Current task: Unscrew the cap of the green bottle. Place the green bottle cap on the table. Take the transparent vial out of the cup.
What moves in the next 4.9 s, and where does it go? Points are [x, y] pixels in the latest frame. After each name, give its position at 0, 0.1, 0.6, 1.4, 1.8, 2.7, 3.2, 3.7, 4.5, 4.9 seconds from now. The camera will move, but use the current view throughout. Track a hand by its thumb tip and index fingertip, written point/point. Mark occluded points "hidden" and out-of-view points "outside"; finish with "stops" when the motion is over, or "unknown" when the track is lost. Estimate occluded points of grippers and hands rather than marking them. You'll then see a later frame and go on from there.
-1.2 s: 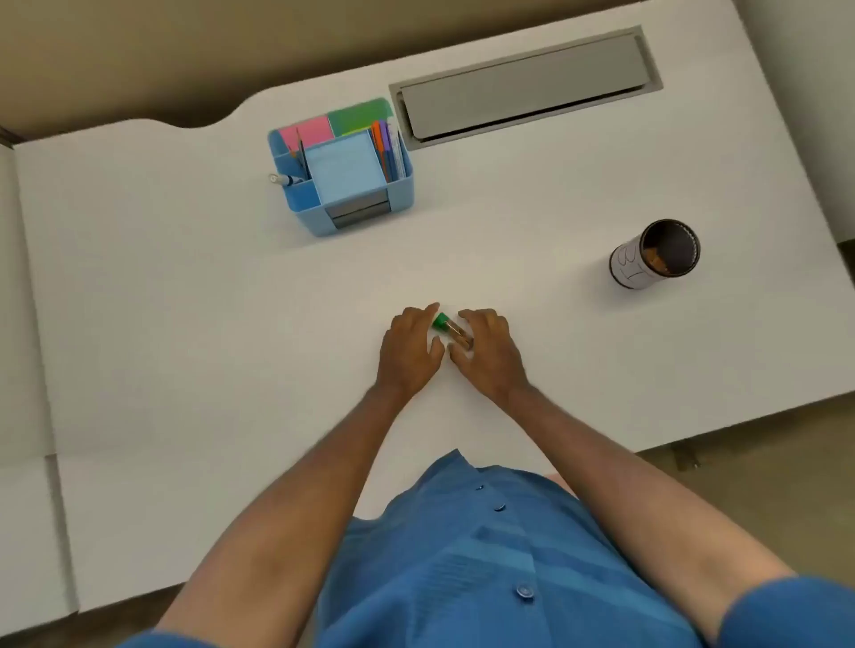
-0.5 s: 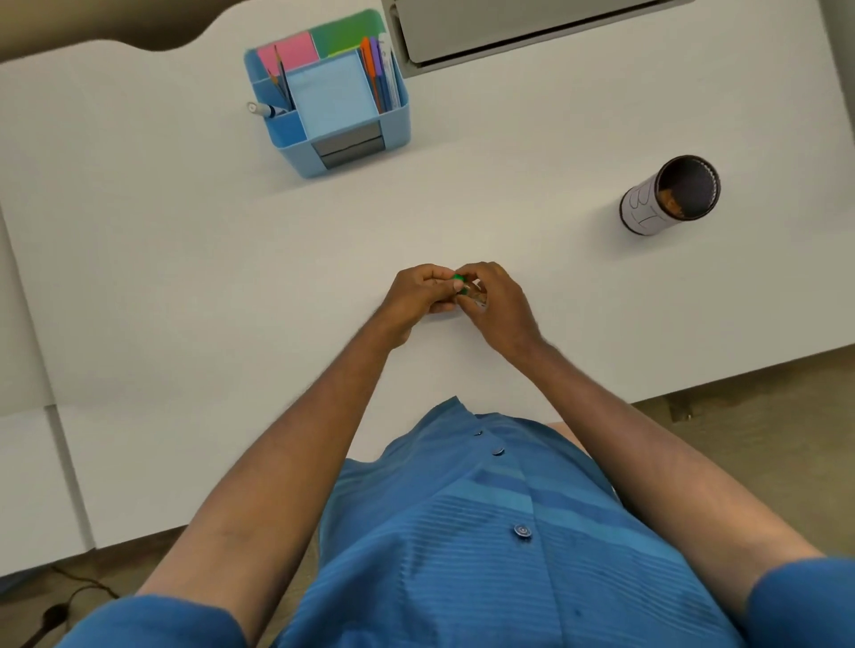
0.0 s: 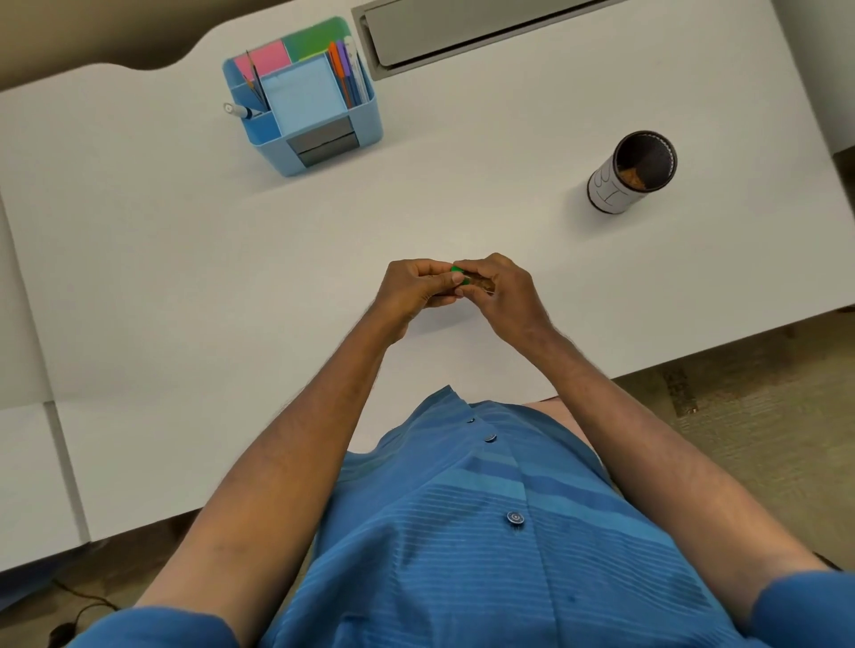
green screw cap: [457, 273] [461, 276] [496, 270] [523, 255] [516, 238] [462, 243] stops
small transparent vial: [477, 282] [482, 284] [516, 273] [544, 255] [557, 233] [593, 218] [652, 186] [669, 175] [668, 166] [670, 167]
left hand: [458, 278]/[459, 274] [462, 280]/[464, 276] [496, 273]/[497, 271] [522, 257]/[519, 251] [513, 246]/[510, 237] [463, 256]/[454, 243] [534, 221]/[511, 195] [656, 202]/[617, 136] [658, 190]/[630, 145] [654, 193]/[628, 144]
right hand: [461, 289]/[458, 263] [468, 290]/[461, 266] [506, 283]/[496, 259] [536, 266]/[524, 243] [550, 242]/[544, 222] [591, 228]/[591, 209] [643, 188]/[648, 167] [664, 177]/[666, 160] [663, 172]/[662, 157] [666, 174]/[671, 151]

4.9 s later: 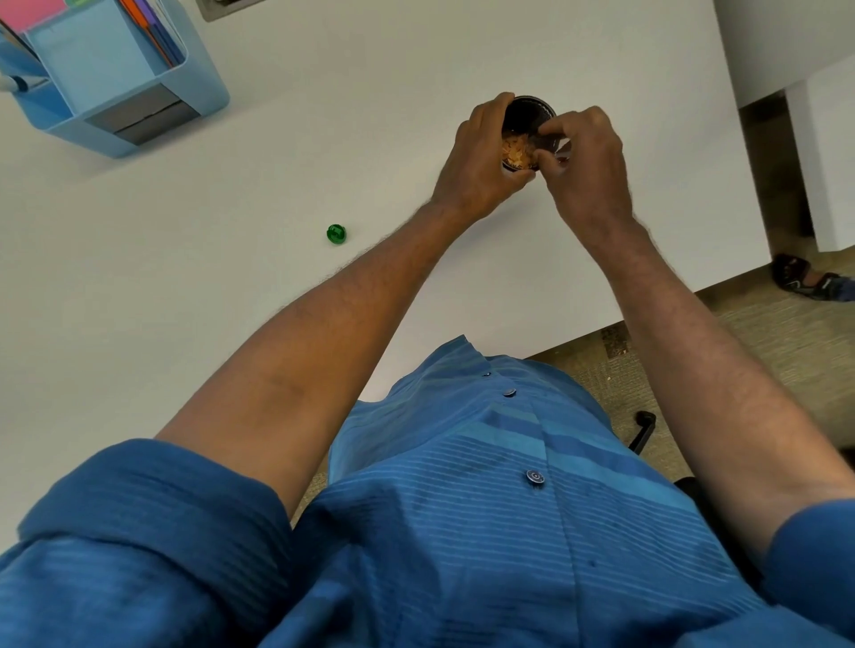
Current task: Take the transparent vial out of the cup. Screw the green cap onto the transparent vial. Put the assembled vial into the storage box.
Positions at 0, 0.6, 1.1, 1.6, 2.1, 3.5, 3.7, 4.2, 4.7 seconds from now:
green screw cap: [337, 234] [332, 229] [329, 226] [335, 248] [282, 284] [200, 271] [173, 247] [10, 51] [29, 107]
small transparent vial: [549, 144] [548, 149] [451, 223] [376, 261] [317, 295] [234, 259] [207, 248] [50, 66] hidden
left hand: [535, 174]/[509, 112] [373, 224]/[356, 196] [342, 230]/[336, 221] [329, 242]/[333, 253] [278, 275]/[285, 273] [194, 266]/[201, 259] [166, 230]/[175, 227] [20, 121]/[14, 120] [43, 119]/[37, 111]
right hand: [544, 153]/[549, 125] [538, 163]/[549, 140] [447, 233]/[452, 207] [370, 272]/[369, 247] [306, 305]/[310, 277] [221, 274]/[217, 252] [190, 259]/[159, 219] [35, 80]/[9, 39] [32, 114]/[29, 93]

